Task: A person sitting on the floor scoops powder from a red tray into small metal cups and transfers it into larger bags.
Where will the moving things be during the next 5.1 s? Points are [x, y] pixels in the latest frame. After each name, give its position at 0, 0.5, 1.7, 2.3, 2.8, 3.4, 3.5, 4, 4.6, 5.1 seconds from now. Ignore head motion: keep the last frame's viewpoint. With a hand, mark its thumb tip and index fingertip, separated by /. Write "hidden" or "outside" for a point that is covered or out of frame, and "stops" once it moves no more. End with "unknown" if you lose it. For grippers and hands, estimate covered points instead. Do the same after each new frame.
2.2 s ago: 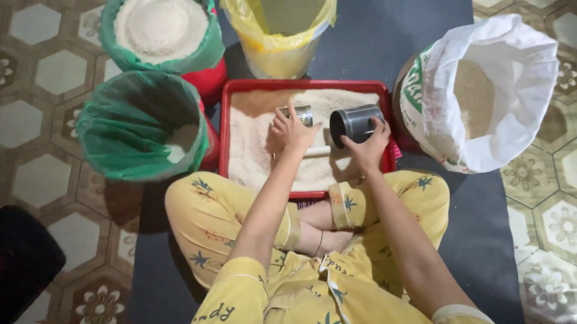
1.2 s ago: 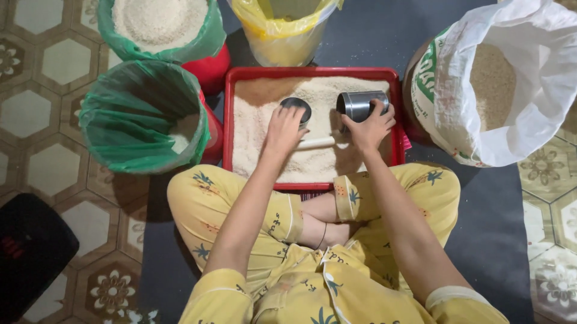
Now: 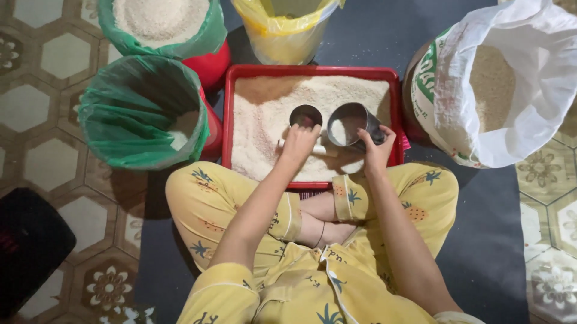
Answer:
small shiny metal cup: [306, 120] [304, 120] [301, 119] [301, 119] [299, 119] [88, 178] [93, 169] [152, 142] [109, 127] [234, 86]
large dark metal cup: [353, 126] [357, 114] [358, 104] [366, 117] [364, 117] [376, 119] [372, 115] [372, 120] [366, 121] [367, 117]
white leveling tube: [308, 148] [308, 148] [315, 137] [317, 136] [313, 153] stops
left hand: [319, 131]/[314, 129] [316, 140]/[312, 130] [308, 145]/[306, 133] [311, 140]/[311, 129] [313, 133]/[285, 100] [126, 182]/[48, 180] [128, 176]/[58, 168] [164, 164]/[124, 125] [126, 129]/[113, 97] [252, 111]/[216, 64]
right hand: [357, 129]/[382, 126] [343, 126]/[377, 106] [343, 130]/[361, 101] [350, 137]/[370, 114] [350, 137]/[369, 114] [362, 138]/[383, 113] [360, 136]/[380, 111] [360, 141]/[377, 117] [354, 141]/[370, 117] [355, 141]/[372, 109]

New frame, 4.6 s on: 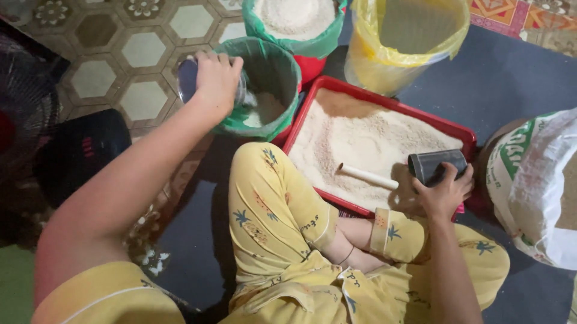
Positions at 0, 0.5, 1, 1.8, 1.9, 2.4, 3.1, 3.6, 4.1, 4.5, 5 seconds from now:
small shiny metal cup: [209, 83] [338, 87] [373, 133] [379, 142] [379, 142] [383, 141] [361, 152] [363, 130] [370, 157] stops
large dark metal cup: [437, 167] [438, 164] [436, 168] [438, 166] [437, 167] [440, 167] [418, 161] [422, 163] [423, 163] [432, 152] [416, 133]
white leveling tube: [368, 176] [368, 176] [368, 176] [378, 167] [369, 152] [317, 133] [317, 133] [317, 133] [317, 133] [317, 133] [317, 127]
left hand: [222, 90]/[225, 59] [341, 115]/[334, 62] [381, 155]/[373, 132] [362, 169]/[362, 158] [352, 155]/[350, 146] [381, 153]/[387, 135] [373, 155]/[366, 149] [374, 141]/[369, 135] [379, 172]/[374, 170] [373, 171]/[375, 159] [313, 126]/[310, 123]
right hand: [415, 182]/[443, 165] [415, 182]/[447, 158] [411, 184]/[446, 166] [413, 182]/[447, 163] [413, 182]/[447, 163] [414, 183]/[449, 164] [395, 173]/[430, 160] [416, 167]/[449, 170] [418, 169]/[451, 173] [403, 166]/[447, 153] [398, 164]/[417, 138]

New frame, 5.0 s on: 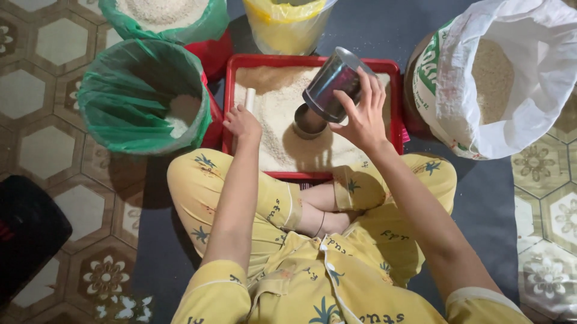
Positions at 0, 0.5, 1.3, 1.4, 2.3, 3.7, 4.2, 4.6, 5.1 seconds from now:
small shiny metal cup: [309, 121] [309, 121] [309, 121] [309, 121] [254, 125] [78, 100] [170, 60] [301, 89] [297, 111]
large dark metal cup: [335, 85] [367, 110] [372, 106] [372, 107] [373, 106] [373, 108] [375, 106] [374, 105] [370, 105]
white leveling tube: [248, 110] [256, 105] [320, 118] [321, 132] [316, 144] stops
left hand: [245, 110]/[242, 108] [261, 112]/[249, 106] [312, 124]/[314, 113] [313, 136]/[316, 125] [272, 142]/[230, 101] [116, 123]/[98, 72] [192, 89]/[157, 16] [310, 96]/[285, 67] [313, 114]/[307, 113]
right hand: [333, 120]/[336, 90] [352, 133]/[368, 106] [355, 128]/[373, 103] [355, 129]/[372, 103] [355, 129]/[373, 103] [358, 127]/[377, 103] [358, 126]/[378, 101] [355, 125]/[379, 102] [345, 121]/[373, 99]

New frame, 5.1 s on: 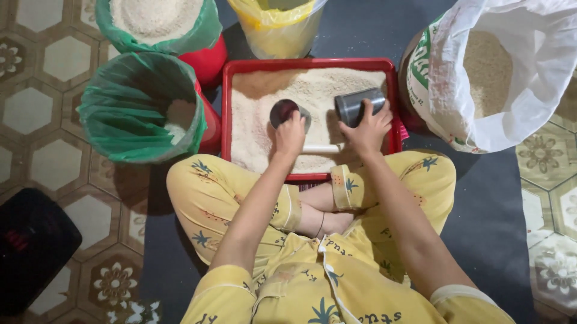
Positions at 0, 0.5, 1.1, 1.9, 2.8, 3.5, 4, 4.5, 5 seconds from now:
small shiny metal cup: [289, 116] [290, 116] [304, 116] [305, 117] [305, 117] [305, 117] [305, 117] [305, 113] [297, 107]
large dark metal cup: [360, 106] [342, 114] [355, 107] [346, 82] [357, 102] [356, 105] [360, 106] [356, 101] [333, 110]
white leveling tube: [315, 148] [315, 148] [315, 148] [315, 148] [314, 147] [303, 96] [321, 133] [292, 141] [292, 141]
left hand: [305, 118]/[299, 117] [296, 113]/[289, 111] [316, 128]/[315, 126] [289, 135]/[286, 132] [310, 152]/[308, 143] [296, 108]/[293, 97] [313, 140]/[312, 128] [302, 131]/[298, 119] [300, 126]/[293, 119]
right hand: [337, 124]/[363, 100] [341, 118]/[366, 106] [367, 105]/[382, 109] [334, 111]/[359, 77] [353, 104]/[381, 94] [368, 106]/[376, 111] [370, 109]/[379, 114] [348, 119]/[359, 108] [292, 132]/[311, 89]

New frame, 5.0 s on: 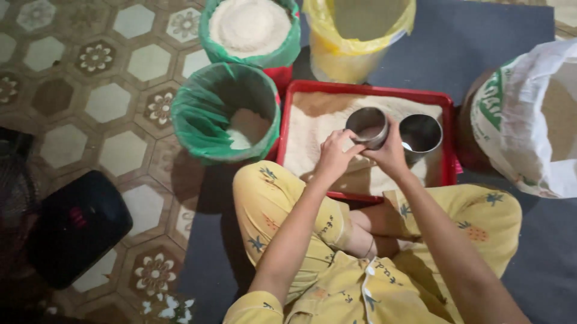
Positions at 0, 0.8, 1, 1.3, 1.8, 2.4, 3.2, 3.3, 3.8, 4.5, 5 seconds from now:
small shiny metal cup: [367, 128] [255, 95] [258, 98] [304, 95] [350, 142] [319, 128] [335, 125] [339, 129] [346, 133] [353, 134] [355, 136]
large dark metal cup: [418, 136] [418, 136] [418, 136] [418, 136] [418, 136] [406, 134] [407, 118] [403, 121] [385, 136] [398, 137] [405, 122]
left hand: [364, 147]/[357, 139] [337, 146]/[334, 137] [340, 148]/[336, 138] [337, 151]/[332, 142] [339, 166]/[341, 139] [318, 129]/[304, 121] [338, 135]/[327, 125] [344, 137]/[334, 127] [345, 137]/[332, 129] [357, 149]/[356, 142] [330, 144]/[329, 133]
right hand: [356, 151]/[382, 113] [256, 95]/[235, 85] [273, 97]/[244, 80] [299, 121]/[316, 76] [338, 163]/[354, 127] [408, 132]/[420, 133] [383, 137]/[406, 112] [378, 138]/[402, 113] [375, 142]/[399, 123] [405, 139]/[423, 141] [382, 142]/[412, 112]

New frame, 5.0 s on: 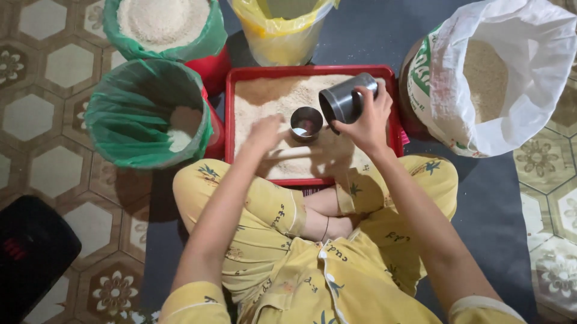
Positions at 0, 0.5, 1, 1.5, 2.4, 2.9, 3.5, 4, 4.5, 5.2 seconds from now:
large dark metal cup: [348, 101] [320, 89] [351, 111] [360, 113] [351, 117] stops
white leveling tube: [294, 151] [294, 151] [294, 151] [294, 151] [294, 151] [294, 151] [294, 151] [276, 148] [294, 103] [269, 157]
left hand: [287, 132]/[284, 122] [270, 136]/[264, 130] [274, 139]/[267, 133] [241, 164]/[246, 144] unknown
right hand: [331, 124]/[356, 89] [320, 122]/[321, 85] [356, 108]/[378, 107] [363, 117]/[380, 118] [354, 121]/[373, 121] [355, 121]/[375, 122] [299, 153]/[295, 137] [297, 153]/[296, 141] [312, 110]/[313, 100] [300, 127]/[327, 93]

